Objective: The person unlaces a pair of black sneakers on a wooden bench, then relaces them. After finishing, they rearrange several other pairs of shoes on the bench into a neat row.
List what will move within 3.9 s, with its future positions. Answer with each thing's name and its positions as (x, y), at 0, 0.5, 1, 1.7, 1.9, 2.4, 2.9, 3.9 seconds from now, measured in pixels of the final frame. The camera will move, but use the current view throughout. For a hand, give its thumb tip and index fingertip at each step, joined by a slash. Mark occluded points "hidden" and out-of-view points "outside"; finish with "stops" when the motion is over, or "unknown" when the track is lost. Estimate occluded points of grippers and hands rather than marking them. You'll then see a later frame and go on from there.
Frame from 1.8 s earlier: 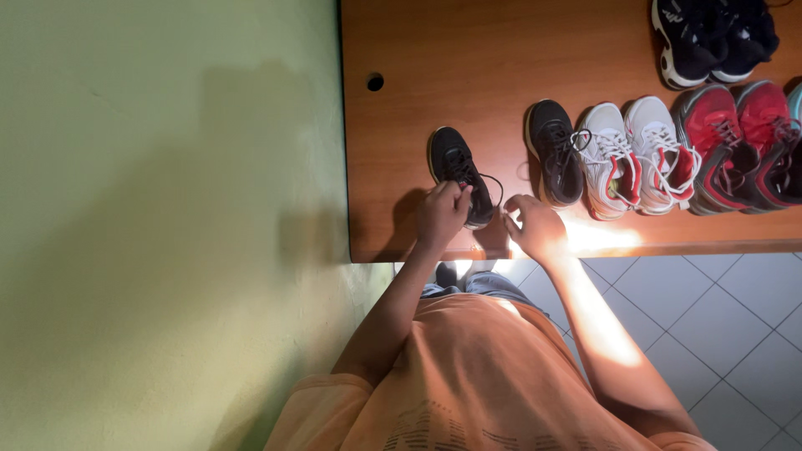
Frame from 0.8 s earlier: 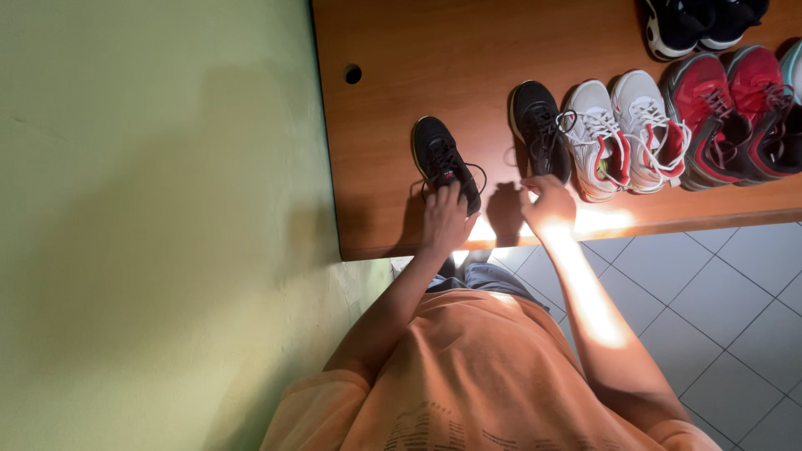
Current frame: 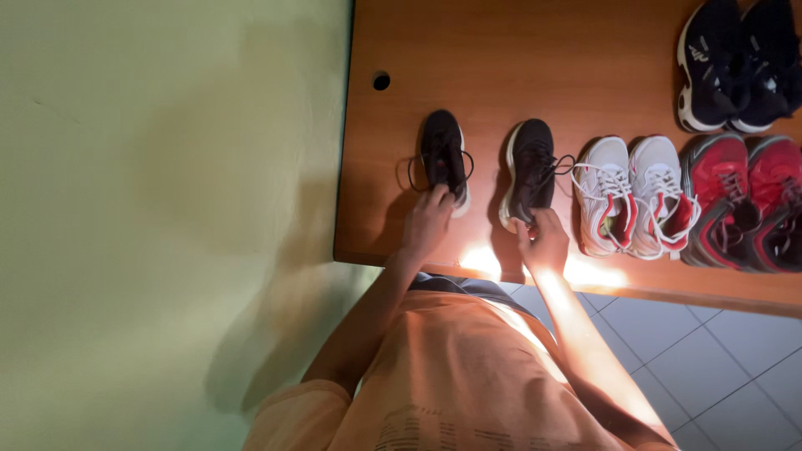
black sneaker with white sole: (444, 157) (422, 74) (409, 38) outside stops
black sneaker with white sole: (529, 173) (476, 74) (447, 24) outside stops
white sneaker with red lining: (605, 195) (605, 195) (605, 195) (605, 195) (605, 195) (577, 160) (595, 146) (520, 1)
white sneaker with red lining: (658, 195) (658, 195) (658, 195) (658, 195) (658, 195) (622, 168) (642, 177) (589, 9)
left hand: (451, 209)/(452, 198) (417, 125)/(425, 106) (403, 94)/(410, 79) (451, 105)/(450, 101) (509, 168)/(509, 162) (576, 232)/(584, 211) (587, 209)/(592, 200) (511, 52)/(520, 40)
right hand: (516, 221)/(529, 215) (473, 129)/(482, 117) (437, 73)/(438, 59) (508, 103)/(524, 74) (580, 156)/(593, 137) (618, 233)/(631, 208) (634, 232)/(642, 216) (579, 58)/(584, 37)

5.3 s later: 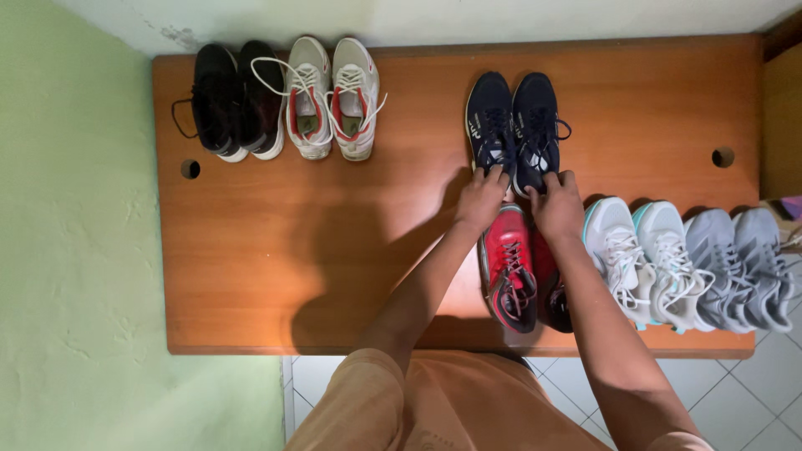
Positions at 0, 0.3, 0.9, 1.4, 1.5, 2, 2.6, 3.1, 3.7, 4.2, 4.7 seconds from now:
navy sneaker with white logo: (490, 128) (459, 114) (397, 101) stops
navy sneaker with white logo: (536, 130) (530, 130) (442, 99) stops
red and gray sneaker: (509, 267) (509, 267) (509, 267) (509, 267) (509, 267) (513, 277) (527, 247) (511, 128) (495, 99) (509, 100) (509, 100)
red and gray sneaker: (554, 294) (554, 294) (554, 294) (554, 294) (554, 294) (566, 288) (599, 272) (609, 167) (545, 103) (552, 102) (552, 102)
white and turquoise sneaker: (617, 261) (617, 261) (617, 261) (617, 261) (617, 261) (617, 261) (617, 261) (617, 261) (617, 261) (617, 261) (638, 266)
left hand: (495, 194)/(503, 180) (454, 177)/(463, 164) (405, 162)/(402, 146) (420, 228)/(415, 215) (440, 256)/(437, 247) (528, 352)/(527, 335) (550, 306)/(549, 303) (515, 184)/(522, 177) (507, 160)/(505, 154) (536, 214)/(535, 196) (665, 347)/(674, 318)
right hand: (529, 189)/(545, 181) (528, 182)/(542, 178) (432, 153)/(442, 145) (502, 219)/(503, 215) (534, 249)/(536, 245) (561, 355)/(569, 339) (594, 337)/(605, 325) (602, 231)/(616, 219) (540, 160)/(545, 147) (619, 214)/(626, 192) (699, 350)/(706, 328)

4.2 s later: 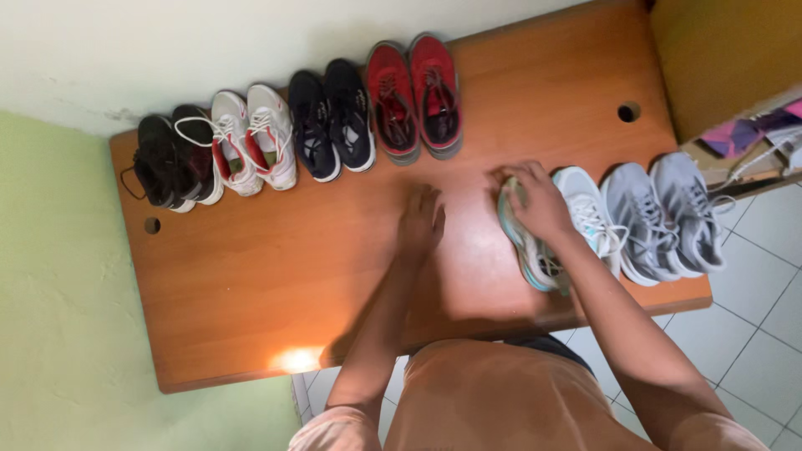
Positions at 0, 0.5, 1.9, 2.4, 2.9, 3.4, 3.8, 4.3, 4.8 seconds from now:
white and turquoise sneaker: (530, 238) (549, 232) (504, 86) (524, 88) stops
white and turquoise sneaker: (588, 220) (594, 225) (554, 83) (588, 83) stops
gray running shoe: (638, 223) (638, 223) (638, 223) (638, 223) (665, 234) (665, 228) (646, 109) (615, 81) (616, 76)
gray running shoe: (687, 213) (687, 213) (687, 213) (687, 213) (708, 224) (716, 228) (726, 218) (736, 129) (678, 71)
left hand: (443, 204)/(438, 188) (589, 307)/(589, 277) (513, 145)/(519, 126) (564, 214)/(567, 204) (701, 315)/(697, 292) (689, 294)/(694, 287) (644, 175)/(650, 165) (614, 136)/(619, 129) (607, 148)/(622, 118)
right hand: (507, 190)/(509, 168) (619, 304)/(621, 281) (554, 143)/(557, 124) (637, 180)/(637, 165) (735, 307)/(746, 286) (733, 297)/(743, 287) (730, 281)/(742, 272) (709, 196)/(729, 188) (659, 127)/(668, 113)

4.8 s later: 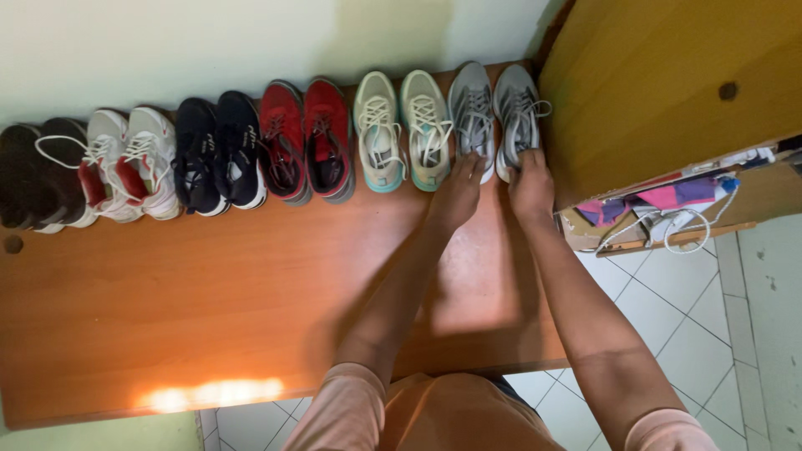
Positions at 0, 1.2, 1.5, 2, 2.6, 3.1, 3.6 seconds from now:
gray running shoe: (472, 120) (461, 275) stops
gray running shoe: (518, 120) (524, 293) stops
left hand: (472, 185)/(482, 158) (344, 376)/(337, 356) (346, 390)/(339, 368) (340, 390)/(333, 368) (339, 384)/(331, 364) stops
right hand: (513, 170)/(520, 157) (436, 335)/(438, 299) (417, 356)/(420, 320) (410, 365)/(417, 326) (410, 361)/(418, 324) stops

